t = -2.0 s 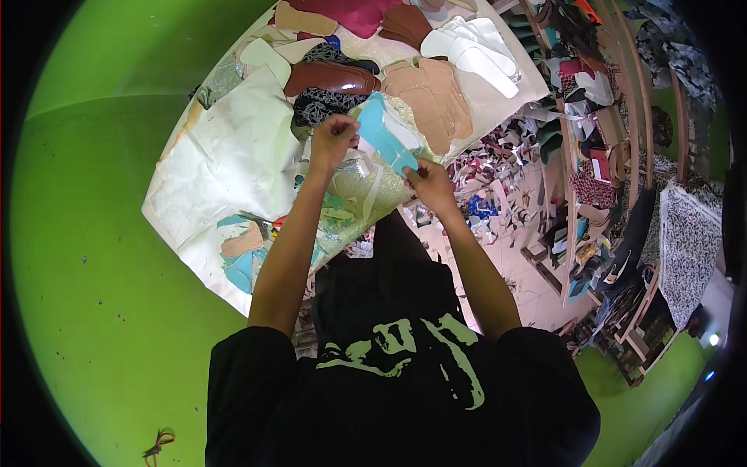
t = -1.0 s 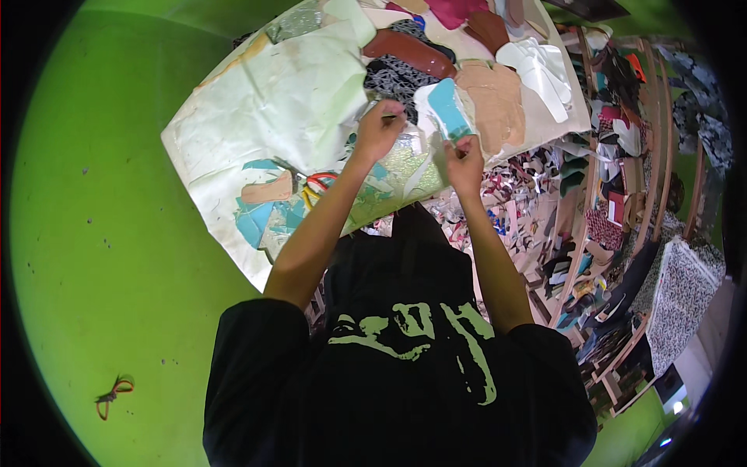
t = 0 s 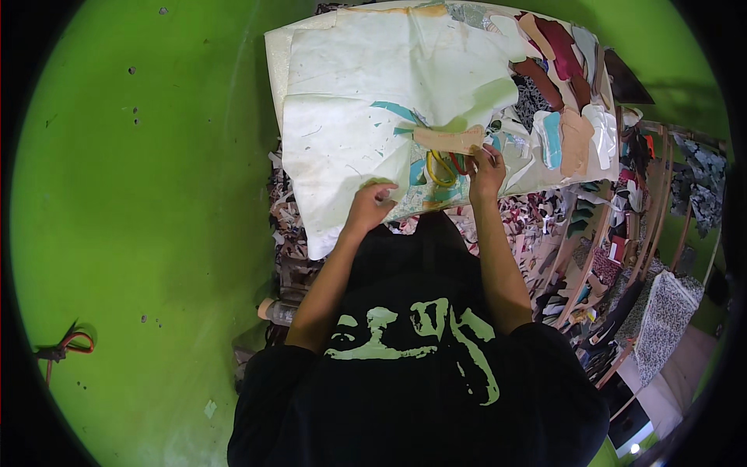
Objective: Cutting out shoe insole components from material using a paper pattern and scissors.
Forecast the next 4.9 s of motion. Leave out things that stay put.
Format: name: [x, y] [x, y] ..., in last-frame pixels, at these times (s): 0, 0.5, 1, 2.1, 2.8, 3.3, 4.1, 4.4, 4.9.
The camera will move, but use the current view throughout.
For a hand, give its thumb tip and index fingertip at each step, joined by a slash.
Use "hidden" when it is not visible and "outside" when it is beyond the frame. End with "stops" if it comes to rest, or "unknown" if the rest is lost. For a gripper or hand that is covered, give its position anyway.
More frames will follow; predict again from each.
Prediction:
pink insole pattern: [448, 140] [385, 170] [384, 174] [381, 170] [384, 171] stops
red and yellow scissors: [438, 155] [438, 155] [438, 155] [449, 157] [429, 161] [428, 160] [419, 158] [414, 156] [410, 154]
left hand: [394, 203]/[393, 188] [372, 208]/[375, 206] [366, 202]/[371, 209] [375, 187]/[372, 186] [373, 188]/[370, 184] [373, 187]/[367, 181] [373, 191]/[367, 188] [372, 193]/[370, 189] [374, 195]/[372, 191]
right hand: [476, 149]/[482, 148] [397, 150]/[398, 143] [396, 152]/[395, 144] [463, 177]/[454, 156] [432, 158]/[432, 176] [434, 157]/[428, 175] [421, 152]/[423, 177] [417, 155]/[420, 171] [414, 150]/[421, 168]

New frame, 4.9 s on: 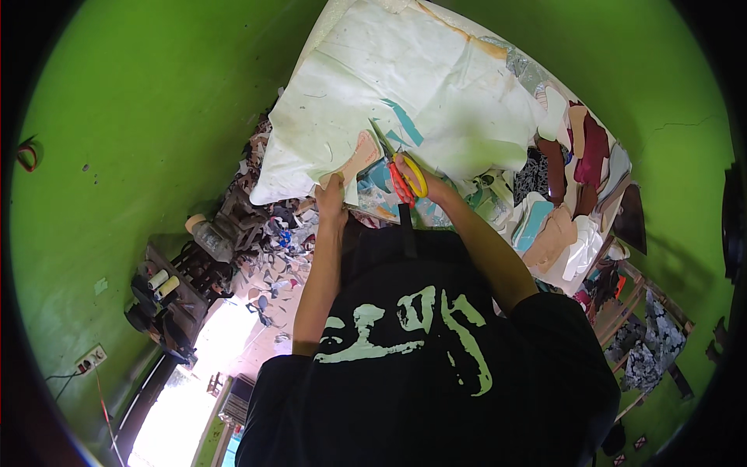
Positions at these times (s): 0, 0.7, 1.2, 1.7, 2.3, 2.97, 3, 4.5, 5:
pink insole pattern: [356, 160] [360, 166] [356, 178] stops
red and yellow scissors: [391, 156] [395, 155] [406, 201] [321, 224] [323, 220] [321, 211] [321, 211] [329, 199] [339, 190]
left hand: [340, 176]/[341, 171] [342, 177]/[343, 174] [317, 164]/[328, 169] [325, 176]/[326, 178] [338, 180]/[337, 184] [332, 177]/[331, 183] [332, 176]/[331, 183] [341, 173]/[332, 178] [338, 176]/[330, 181]
right hand: [398, 156]/[396, 176] [398, 156]/[406, 177] [416, 201]/[404, 218] [314, 229]/[319, 237] [315, 218]/[319, 226] [316, 210]/[312, 219] [314, 211]/[312, 219] [325, 200]/[320, 209] [331, 190]/[331, 198]

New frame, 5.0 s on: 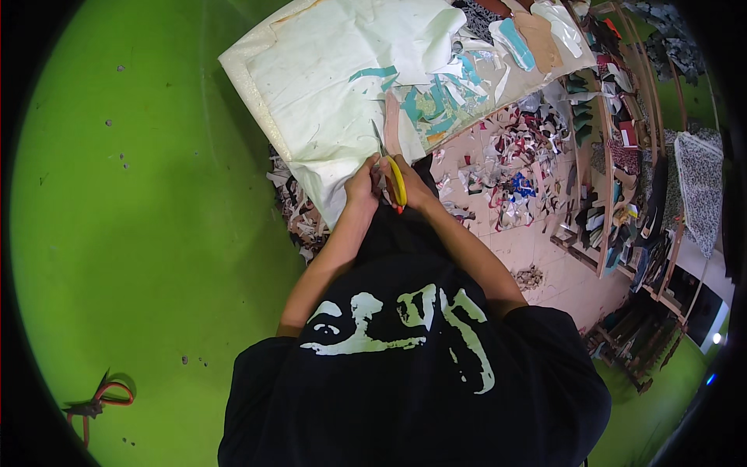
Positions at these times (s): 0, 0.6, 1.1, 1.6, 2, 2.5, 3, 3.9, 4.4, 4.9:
pink insole pattern: [392, 123] [392, 123] [392, 123] [392, 123] [392, 123] [392, 123] [392, 123] [379, 122] [398, 113] [416, 78]
red and yellow scissors: [386, 156] [383, 156] [383, 161] [379, 152] [377, 145] [378, 135] [372, 125] [411, 130] [433, 71] [457, 64]
large white material sheet: [341, 76] [341, 76] [341, 75] [339, 75] [340, 75] [341, 75] [341, 76] [343, 49] stops
small folded white material piece: hidden hidden hidden hidden hidden hidden hidden [391, 147] [391, 134] [379, 107]
left hand: [375, 155]/[374, 164] [373, 154]/[372, 164] [372, 153]/[370, 164] [370, 154]/[373, 161] [370, 155]/[372, 161] [373, 158]/[374, 159] [376, 159]/[371, 167] [378, 149]/[364, 142] [388, 132]/[363, 126] [373, 107]/[363, 99]
right hand: [381, 160]/[388, 173] [388, 154]/[383, 173] [393, 158]/[385, 188] [382, 151]/[383, 171] [380, 143]/[385, 162] [378, 132]/[383, 156] [375, 124]/[382, 147] [409, 138]/[418, 150] [437, 104]/[442, 80] [419, 73]/[421, 67]

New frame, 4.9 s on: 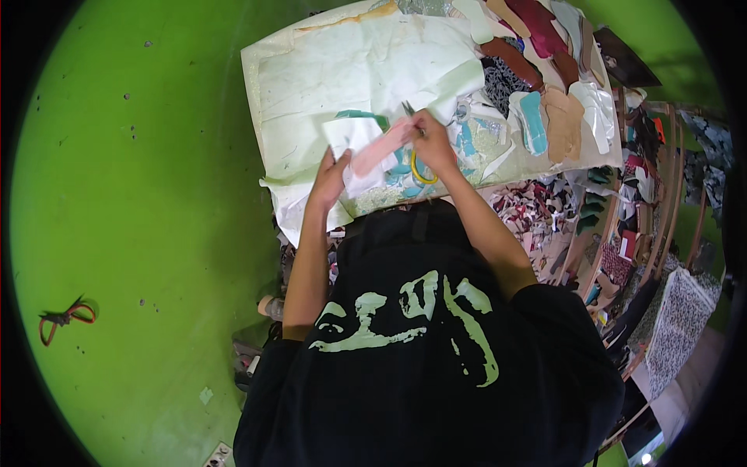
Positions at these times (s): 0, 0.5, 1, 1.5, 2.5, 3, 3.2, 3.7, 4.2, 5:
pink insole pattern: [383, 147] [417, 113] [434, 86] [475, 132] [432, 109] [431, 109] [428, 109] [425, 112] [414, 112] [421, 118]
small folded white material piece: [360, 152] [395, 135] [399, 120] [421, 125] [410, 115] [402, 114] [400, 114] [399, 117] [393, 118] [408, 126]
left hand: [351, 152]/[349, 139] [357, 127]/[372, 116] [360, 111]/[381, 111] [369, 105]/[415, 100] [383, 99]/[394, 95] [371, 93]/[379, 89] [369, 91]/[376, 89] [371, 91]/[376, 89] [360, 90]/[372, 90] [385, 149]/[383, 136]
right hand: [410, 129]/[414, 124] [439, 89]/[441, 84] [458, 83]/[463, 79] [424, 100]/[421, 86] [430, 121]/[429, 105] [424, 132]/[422, 105] [423, 135]/[419, 109] [419, 137]/[416, 118] [412, 136]/[413, 127] [413, 90]/[418, 79]

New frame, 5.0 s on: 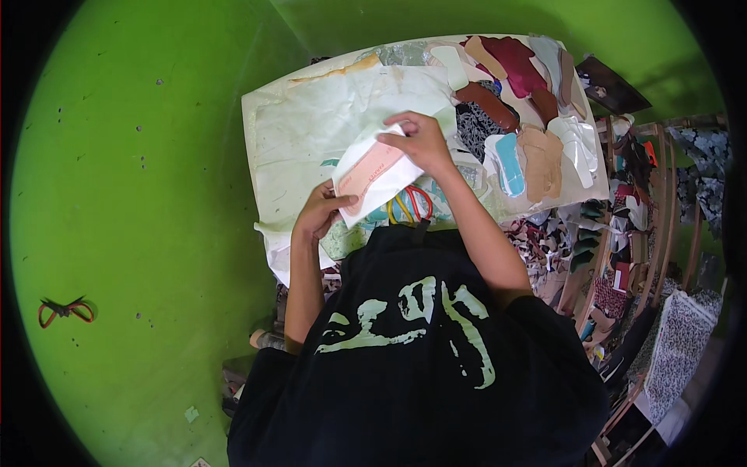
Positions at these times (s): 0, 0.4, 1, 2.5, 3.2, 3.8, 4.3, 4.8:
pink insole pattern: [371, 170] [312, 176] [259, 196] [259, 205] [266, 205] [280, 210] [291, 214] [313, 225]
red and yellow scissors: [404, 198] [398, 186] [363, 226] [309, 287] [318, 295] [336, 300] [337, 298] [338, 290]
small folded white material piece: [377, 175] [322, 192] [279, 201] [276, 207] [284, 212] [288, 226] [297, 232] [321, 239]
left hand: [356, 197]/[356, 185] [330, 204]/[322, 188] [289, 211]/[274, 191] [293, 222]/[270, 196] [300, 233]/[278, 198] [305, 256]/[292, 208] [309, 265]/[304, 213] [326, 269]/[329, 227]
right hand: [380, 142]/[387, 130] [399, 200]/[411, 188] [362, 254]/[376, 223] [312, 305]/[336, 286] [320, 324]/[346, 294] [333, 345]/[365, 303] [333, 344]/[364, 300] [332, 315]/[363, 287]

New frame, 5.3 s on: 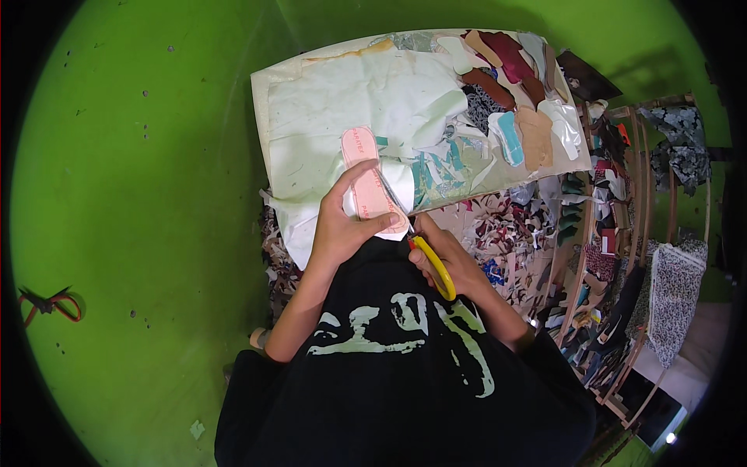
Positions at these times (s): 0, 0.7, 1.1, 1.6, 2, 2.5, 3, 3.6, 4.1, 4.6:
pink insole pattern: [369, 183] [368, 182] [351, 178] [354, 185] [356, 198] [354, 195] [340, 188] [359, 188] [362, 195] [367, 200]
red and yellow scissors: [412, 232] [413, 239] [407, 232] [427, 205] [421, 213] [423, 212] [411, 239] [403, 224] stops
small folded white material piece: [384, 189] [377, 181] [358, 170] [360, 175] [359, 183] [357, 181] [346, 168] [358, 168] [358, 170] [363, 172]
left hand: [393, 217]/[358, 154] [401, 218]/[363, 157] [383, 212]/[338, 153] [370, 201]/[332, 162] [357, 197]/[349, 174] [362, 196]/[348, 165] [348, 185]/[329, 153] [366, 186]/[350, 158] [369, 194]/[343, 147] [376, 200]/[353, 150]
right hand: [406, 253]/[417, 238] [406, 251]/[409, 238] [428, 273]/[401, 239] [390, 222]/[404, 199] [390, 233]/[400, 208] [392, 231]/[400, 200] [412, 283]/[419, 240] [400, 251]/[405, 229] [379, 258]/[409, 223] [397, 253]/[409, 225]

